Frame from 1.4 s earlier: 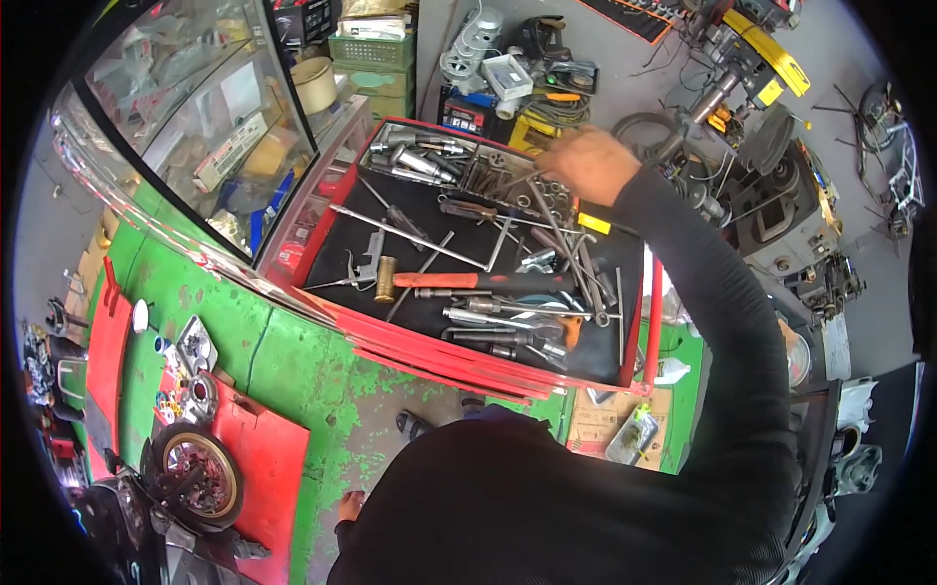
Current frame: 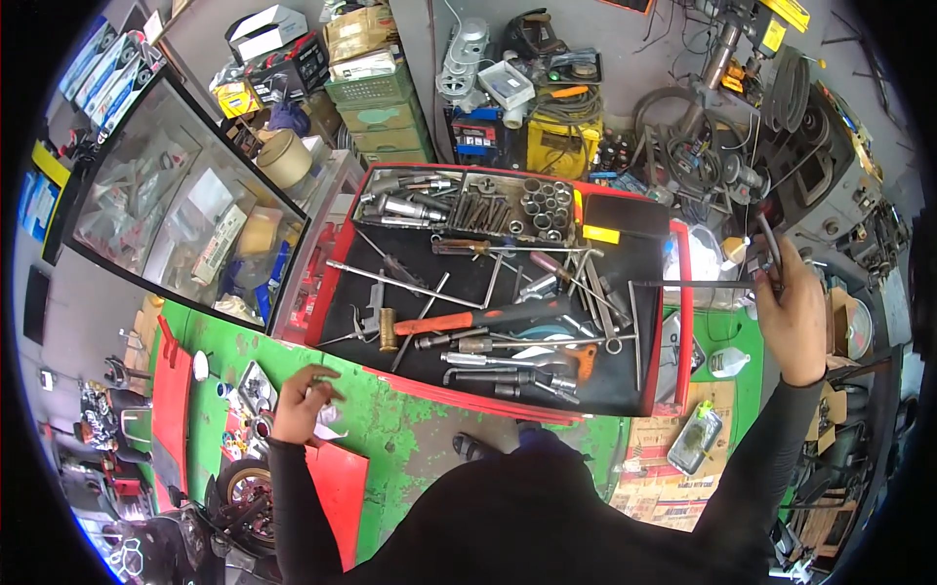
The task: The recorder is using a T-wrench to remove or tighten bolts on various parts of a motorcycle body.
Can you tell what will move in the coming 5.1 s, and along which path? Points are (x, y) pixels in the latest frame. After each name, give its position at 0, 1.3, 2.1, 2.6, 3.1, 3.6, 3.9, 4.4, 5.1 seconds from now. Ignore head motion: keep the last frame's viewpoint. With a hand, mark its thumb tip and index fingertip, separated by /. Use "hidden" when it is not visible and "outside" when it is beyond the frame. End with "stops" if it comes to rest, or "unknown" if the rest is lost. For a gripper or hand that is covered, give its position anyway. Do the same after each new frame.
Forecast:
dark metal T-wrench: (710, 284) (706, 232) (482, 418) outside outside outside outside outside hidden
white rag: (328, 423) (457, 243) (365, 566) outside outside hidden hidden hidden hidden
metal screwdriver bit: hidden hidden (312, 535) outside outside hidden hidden hidden hidden
left hand: (324, 390)/(335, 380) (462, 201)/(457, 192) (305, 544)/(299, 534) outside outside outside outside outside outside
right hand: (769, 286)/(771, 247) (753, 229)/(733, 189) (622, 361)/(606, 247) outside outside outside outside outside unknown

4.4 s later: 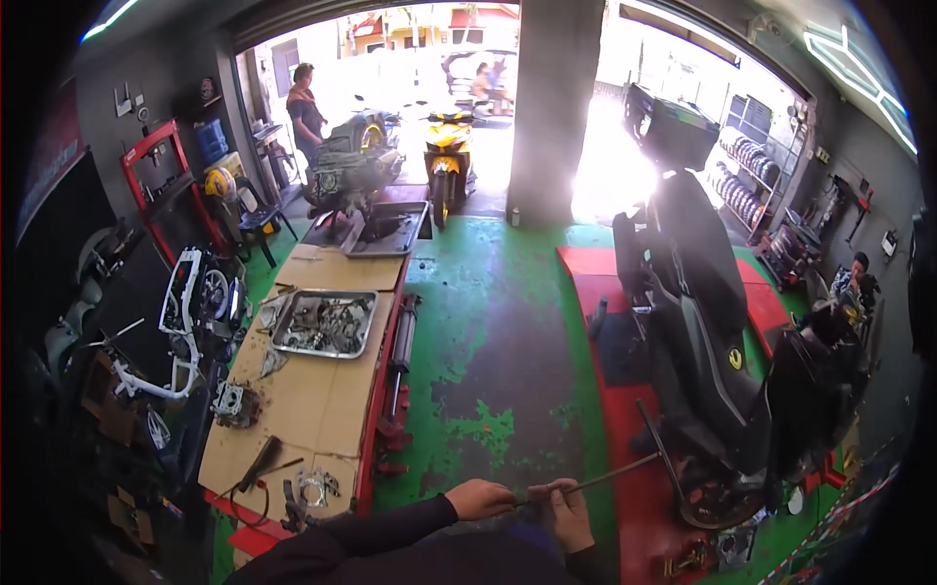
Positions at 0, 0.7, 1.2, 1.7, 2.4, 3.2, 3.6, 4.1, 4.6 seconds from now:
dark metal T-wrench: (600, 477) (569, 273) (547, 196) (535, 161) (483, 122) (452, 117) (409, 117) (389, 128) (348, 124)
white rag: hidden hidden hidden hidden hidden (384, 197) (355, 216) (330, 192) (324, 163)
left hand: (507, 507)/(512, 502) (521, 316)/(522, 316) (500, 229)/(504, 227) (498, 184)/(501, 185) (458, 151)/(458, 152) (377, 182)/(375, 185) (347, 202)/(345, 206) (328, 180)/(326, 183) (321, 152)/(321, 153)
right hand: (553, 493)/(551, 485) (551, 282)/(546, 278) (524, 205)/(521, 201) (516, 169)/(515, 167) (471, 128)/(469, 126) (444, 125)/(443, 126) (400, 126)/(400, 128) (383, 135)/(382, 136) (350, 128)/(350, 130)

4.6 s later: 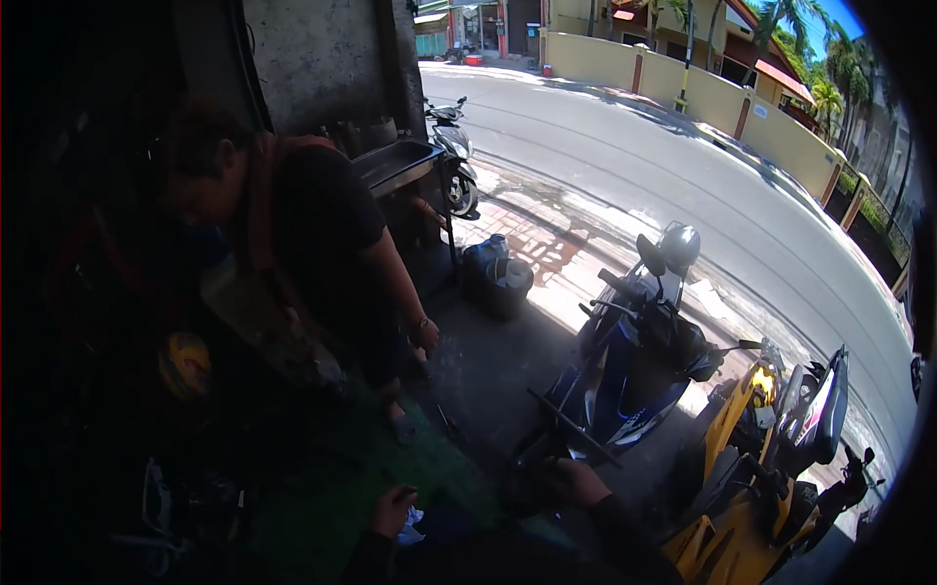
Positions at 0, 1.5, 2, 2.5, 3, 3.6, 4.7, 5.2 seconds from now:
dark metal T-wrench: (556, 443) (556, 245) (517, 312) (485, 364) (460, 403) (463, 412) (533, 386) (581, 381)
white rag: (411, 525) (533, 278) (504, 319) (477, 348) (535, 365) stops
metal screwdriver bit: hidden (547, 263) (562, 274) (580, 333) (588, 387) stops
left hand: (411, 501)/(412, 495) (545, 264)/(549, 267) (562, 274)/(563, 279) (582, 331)/(584, 336) (585, 382)/(589, 384) stops
right hand: (549, 480)/(546, 472) (537, 275)/(545, 281) (488, 336)/(489, 345) (451, 371)/(443, 382) (457, 416)/(443, 414) (468, 399)/(466, 397) (521, 368)/(517, 367) (566, 373)/(558, 374)

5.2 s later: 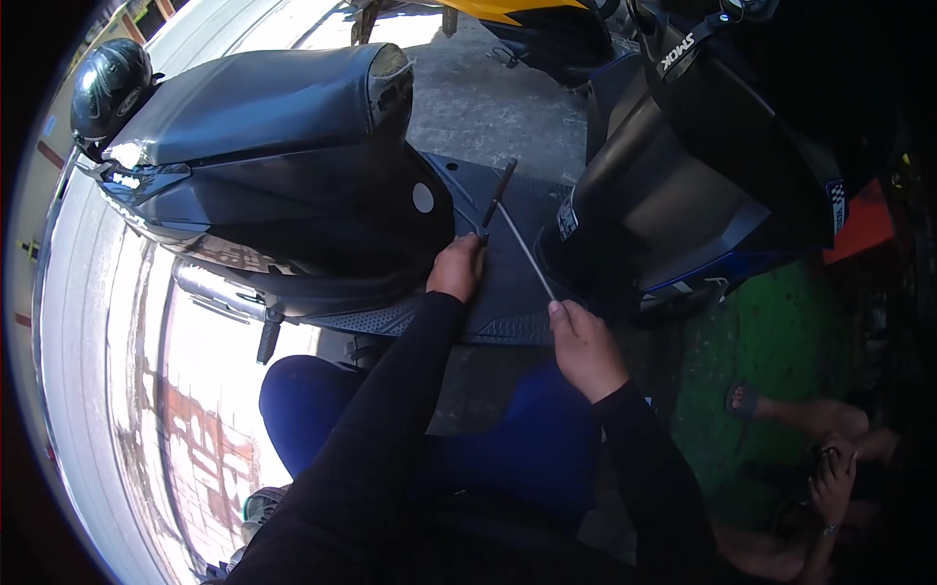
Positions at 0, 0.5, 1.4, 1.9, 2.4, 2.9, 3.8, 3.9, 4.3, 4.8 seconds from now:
dark metal T-wrench: (529, 256) (545, 235) (529, 262) (537, 227) (569, 205) (531, 262) (567, 233) (575, 237) (569, 243) (541, 230)
right hand: (558, 306)/(556, 330) (566, 308)/(562, 332) (561, 305)/(560, 331) (562, 307)/(560, 333) (570, 300)/(562, 324) (562, 301)/(557, 326) (585, 310)/(573, 338) (589, 315)/(575, 343) (591, 322)/(575, 345) (574, 301)/(568, 326)

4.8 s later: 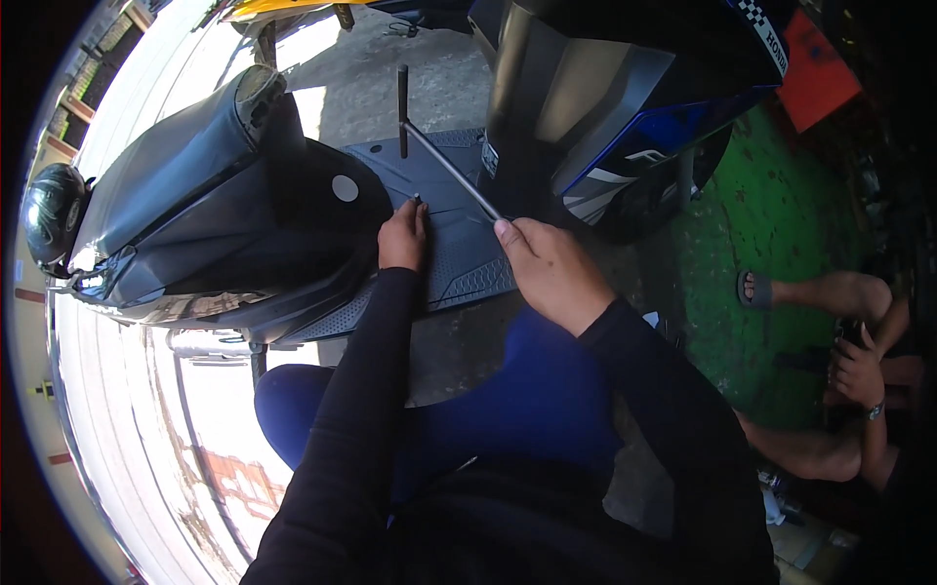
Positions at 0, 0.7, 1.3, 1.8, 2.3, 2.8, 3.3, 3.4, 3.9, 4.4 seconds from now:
dark metal T-wrench: (457, 175) (447, 174) (445, 192) (454, 171) (449, 188) (451, 175) (449, 166) (453, 159) (452, 172) (455, 194)

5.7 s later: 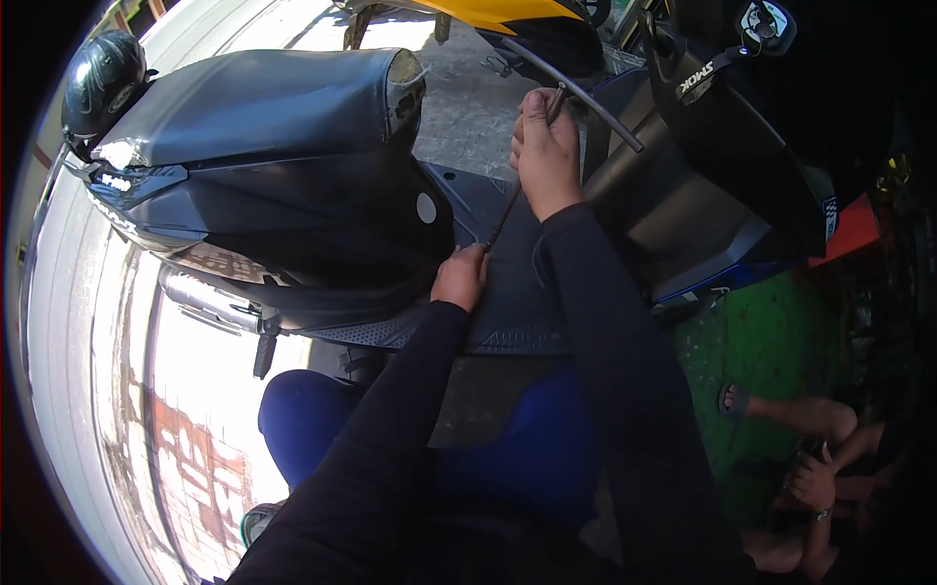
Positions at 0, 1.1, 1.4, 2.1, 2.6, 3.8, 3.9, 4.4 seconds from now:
dark metal T-wrench: (514, 193) (509, 208) (520, 201) (520, 183) (518, 178) hidden hidden (467, 212)
metal screwdriver bit: (485, 253) (498, 260) (510, 257) (500, 246) (486, 216) hidden hidden hidden
left hand: (487, 261)/(482, 257) (490, 226)/(486, 195) (583, 84)/(566, 45) (550, 95)/(554, 81) (570, 106)/(560, 105) (588, 136)/(589, 97) (584, 137)/(586, 89) (441, 248)/(435, 211)
right hand: (530, 97)/(524, 111) (512, 117)/(501, 140) (505, 121)/(499, 148) (544, 117)/(564, 107) (571, 111)/(582, 87) (591, 106)/(598, 98) (591, 108)/(600, 101) (451, 142)/(480, 154)

